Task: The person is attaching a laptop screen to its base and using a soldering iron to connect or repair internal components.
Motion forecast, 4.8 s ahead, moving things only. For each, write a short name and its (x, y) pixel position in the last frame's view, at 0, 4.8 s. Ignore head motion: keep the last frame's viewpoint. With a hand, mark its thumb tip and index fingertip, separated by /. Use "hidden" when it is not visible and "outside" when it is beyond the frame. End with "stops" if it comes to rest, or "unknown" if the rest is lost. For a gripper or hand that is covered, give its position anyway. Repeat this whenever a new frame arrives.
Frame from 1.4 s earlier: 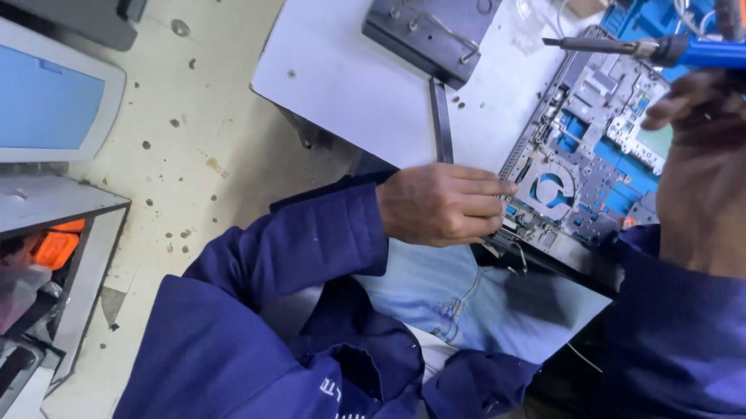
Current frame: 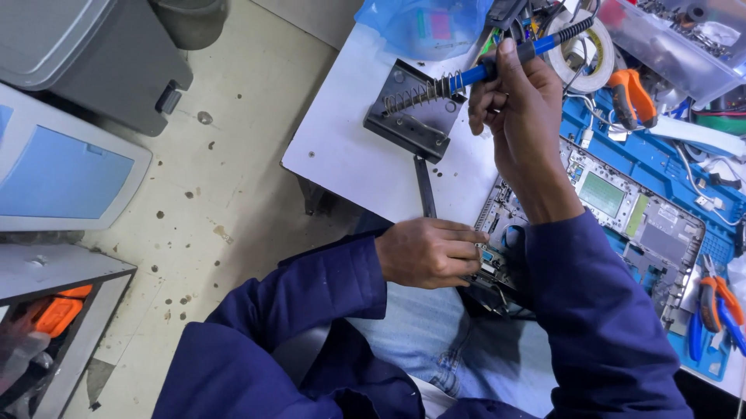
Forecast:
blue-handled soldering iron: (487, 71) (510, 89)
left hand: (470, 282)/(474, 264) (528, 264)/(525, 255)
right hand: (504, 45)/(483, 65) (593, 376)/(597, 364)

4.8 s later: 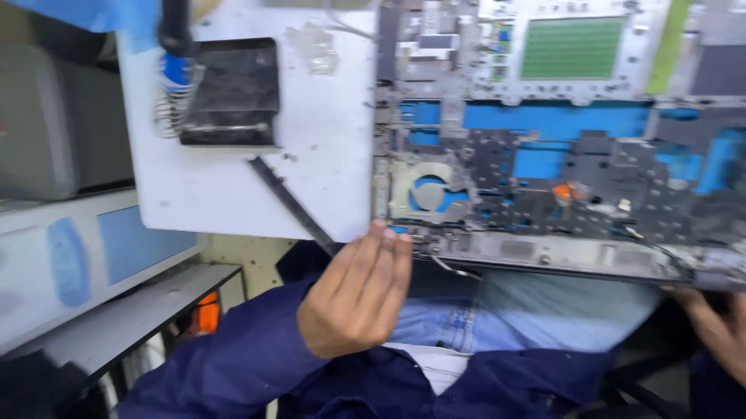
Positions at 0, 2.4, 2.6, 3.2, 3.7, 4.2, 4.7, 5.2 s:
left hand: (406, 255)/(408, 239) (414, 251)/(420, 248) (416, 250)/(429, 242) (409, 256)/(430, 245) (412, 255)/(426, 245) (420, 249)/(416, 247) (409, 246)/(422, 249) (383, 234)/(400, 267)
right hand: (679, 296)/(690, 276) (745, 305)/(718, 267) outside/(731, 265) outside/(740, 268) (741, 278)/(729, 255) (743, 273)/(734, 245) (733, 267)/(735, 245) (724, 267)/(731, 238)

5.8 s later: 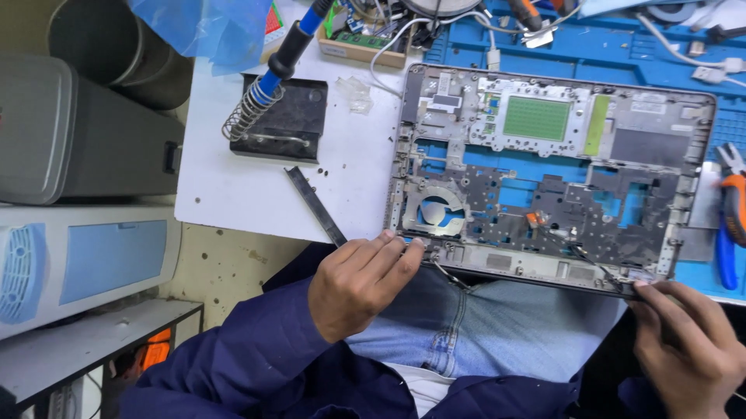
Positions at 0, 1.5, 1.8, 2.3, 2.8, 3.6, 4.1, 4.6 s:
left hand: (399, 242)/(419, 245) (405, 252)/(411, 249) (407, 246)/(407, 249) (414, 244)/(405, 251) (409, 247)/(406, 251) (406, 248)/(408, 249) (410, 249)/(413, 245) (414, 250)/(416, 243)
right hand: (644, 292)/(642, 285) (630, 304)/(643, 282) (658, 319)/(672, 296) (580, 318)/(584, 286) (492, 62)/(489, 59) (497, 29)/(503, 31) (499, 47)/(491, 40) (496, 54)/(488, 50)

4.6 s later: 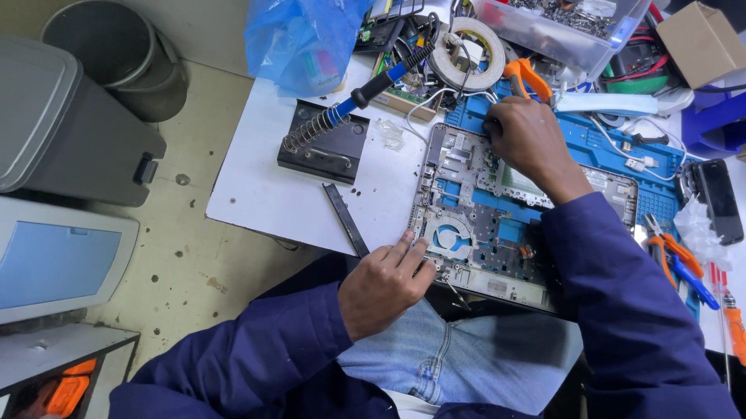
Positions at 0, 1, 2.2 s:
tiny metal screw: hidden (516, 371) (533, 402)
left hand: (424, 271)/(429, 265) (426, 266)/(429, 267) (461, 287)/(455, 269)
right hand: (496, 125)/(490, 122) (519, 371)/(515, 372) (535, 404)/(533, 397)

